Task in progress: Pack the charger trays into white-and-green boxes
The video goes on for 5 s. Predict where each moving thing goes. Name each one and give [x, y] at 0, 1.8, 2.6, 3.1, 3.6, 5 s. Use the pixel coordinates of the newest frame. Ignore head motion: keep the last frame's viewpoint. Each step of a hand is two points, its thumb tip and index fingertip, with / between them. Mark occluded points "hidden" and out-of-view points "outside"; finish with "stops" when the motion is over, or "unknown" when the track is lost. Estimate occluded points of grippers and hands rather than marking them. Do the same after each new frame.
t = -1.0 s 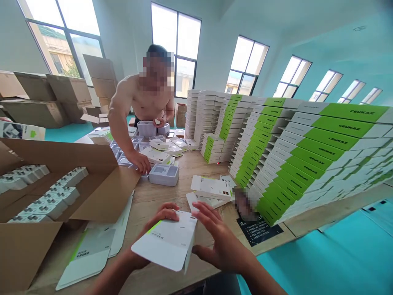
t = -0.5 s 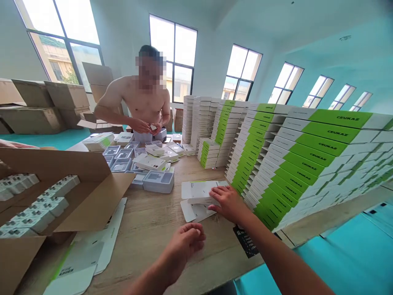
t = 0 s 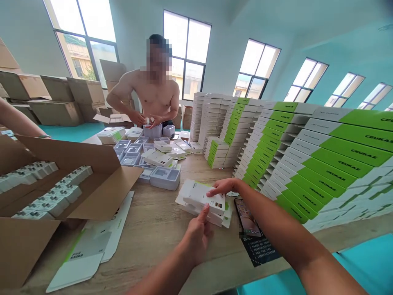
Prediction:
white-and-green box: [204, 197] [200, 193] [209, 173] [205, 164] stops
small stack of white-and-green boxes: [204, 210] [199, 225] [209, 191] [205, 178] [205, 174] [205, 174]
white-and-green box: [92, 242] [85, 250] [104, 253] [112, 250] [120, 248] [162, 248]
left hand: [210, 203]/[213, 210] [151, 233]/[142, 211] [90, 282]/[81, 258] unknown
right hand: [205, 198]/[214, 199] [204, 200]/[201, 194] [211, 172]/[208, 173] [208, 161]/[209, 161] [216, 158]/[218, 157] [178, 232]/[174, 243]

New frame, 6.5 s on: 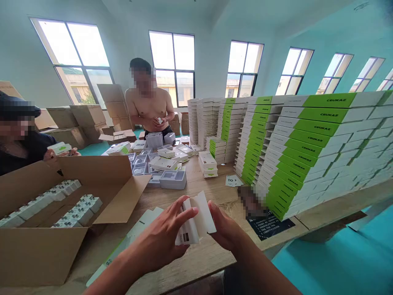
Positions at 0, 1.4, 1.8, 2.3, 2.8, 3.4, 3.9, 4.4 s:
white-and-green box: [193, 220] [194, 226] [181, 219] [175, 226] [174, 230] [173, 218] [176, 217] [196, 213]
left hand: [179, 240]/[195, 210] [182, 230]/[199, 227] [184, 228]/[201, 209] [185, 230]/[183, 225] [184, 237]/[187, 227] [176, 227]/[176, 215] [180, 223]/[177, 209] [190, 215]/[194, 205]
right hand: [210, 201]/[189, 212] [200, 218]/[205, 227] [208, 226]/[202, 214] [199, 214]/[198, 224] [201, 225]/[195, 224] [193, 223]/[195, 208] [200, 219]/[199, 208] [210, 192]/[211, 192]

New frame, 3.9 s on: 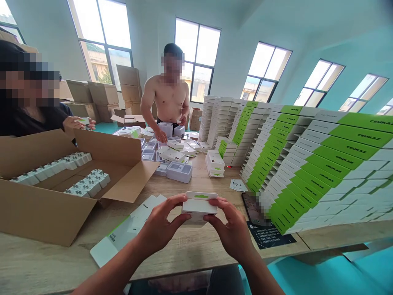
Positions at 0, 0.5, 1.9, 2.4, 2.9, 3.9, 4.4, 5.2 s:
white-and-green box: [199, 207] [206, 217] [189, 189] [200, 173] [206, 166] [216, 154] stops
white-and-green box: [127, 230] [127, 230] [127, 230] [127, 230] [127, 230] [145, 227] [159, 218] [182, 221]
left hand: [188, 214]/[187, 200] [195, 209]/[202, 200] [188, 196]/[187, 188] [193, 202]/[197, 190] [195, 211]/[201, 205] [148, 235]/[146, 207] [152, 232]/[164, 204] [173, 201]/[183, 205]
right hand: [208, 214]/[209, 204] [216, 190]/[217, 191] [204, 207]/[207, 188] [205, 188]/[208, 181] unknown

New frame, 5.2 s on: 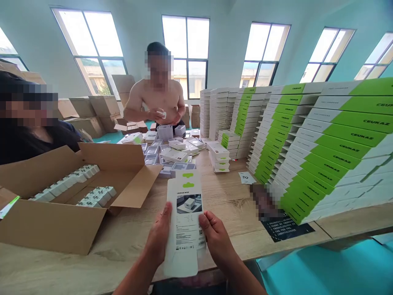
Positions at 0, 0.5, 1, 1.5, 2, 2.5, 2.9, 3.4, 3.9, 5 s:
white-and-green box: [185, 223] [205, 207] [205, 219] [206, 225] [200, 215] [197, 221] [193, 223] [191, 225] [186, 224] [180, 194]
left hand: [176, 203]/[187, 205] [192, 233]/[192, 186] [187, 230]/[208, 216] [193, 231]/[199, 234] [190, 222]/[208, 213] [190, 226]/[194, 218] [189, 231]/[193, 222] [187, 233]/[190, 226] [178, 225]/[179, 209] [182, 198]/[184, 188]
right hand: [200, 214]/[196, 223] [224, 192]/[200, 199] [202, 212]/[196, 215] [203, 217]/[206, 234] [213, 212]/[209, 209] [207, 210]/[207, 224] [206, 222]/[204, 217] [203, 221]/[202, 219] [203, 223]/[198, 207] [230, 181]/[231, 178]

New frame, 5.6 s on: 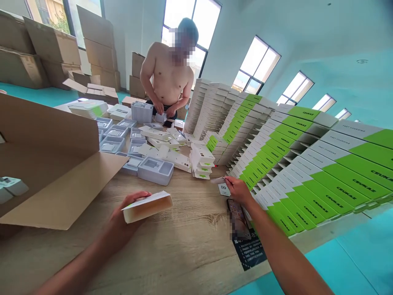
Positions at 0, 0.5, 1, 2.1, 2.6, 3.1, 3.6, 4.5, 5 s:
white-and-green box: [147, 207] [156, 209] [147, 236] [200, 147] [200, 147] [204, 151] [170, 177] outside outside
plastic tray with charger: [132, 165] [132, 165] [132, 165] [130, 163] [102, 182] [158, 227] [158, 227] [161, 238] [162, 230]
left hand: [148, 210]/[147, 195] [146, 213]/[148, 201] [142, 240]/[158, 209] unknown
right hand: [224, 183]/[221, 183] [180, 223]/[181, 205] [167, 264]/[170, 225] [127, 177]/[131, 166] [115, 200]/[119, 178] [192, 172]/[200, 162] [169, 201]/[190, 177] [167, 261]/[167, 239] [164, 251]/[171, 235]

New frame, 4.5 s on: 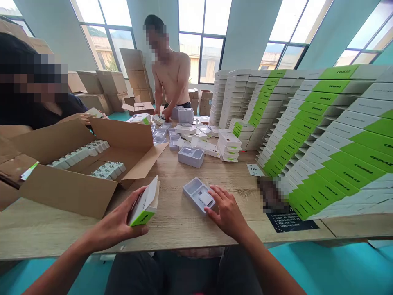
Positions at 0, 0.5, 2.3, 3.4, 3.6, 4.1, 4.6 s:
white-and-green box: [145, 202] [145, 212] [162, 222] [194, 205] [196, 200] [190, 219] [192, 230]
plastic tray with charger: [200, 195] [200, 194] [164, 215] [194, 202] [196, 198] [191, 206] [192, 230]
left hand: [147, 226]/[149, 187] [146, 243]/[147, 192] [143, 261]/[185, 205] [172, 211]/[168, 190] [174, 212]/[176, 194] [173, 221]/[181, 211] [170, 240]/[181, 232]
right hand: [206, 210]/[204, 198] [203, 209]/[207, 198] [183, 230]/[189, 187] [205, 214]/[216, 190] [208, 214]/[210, 196] [203, 220]/[196, 206] [208, 240]/[201, 233]

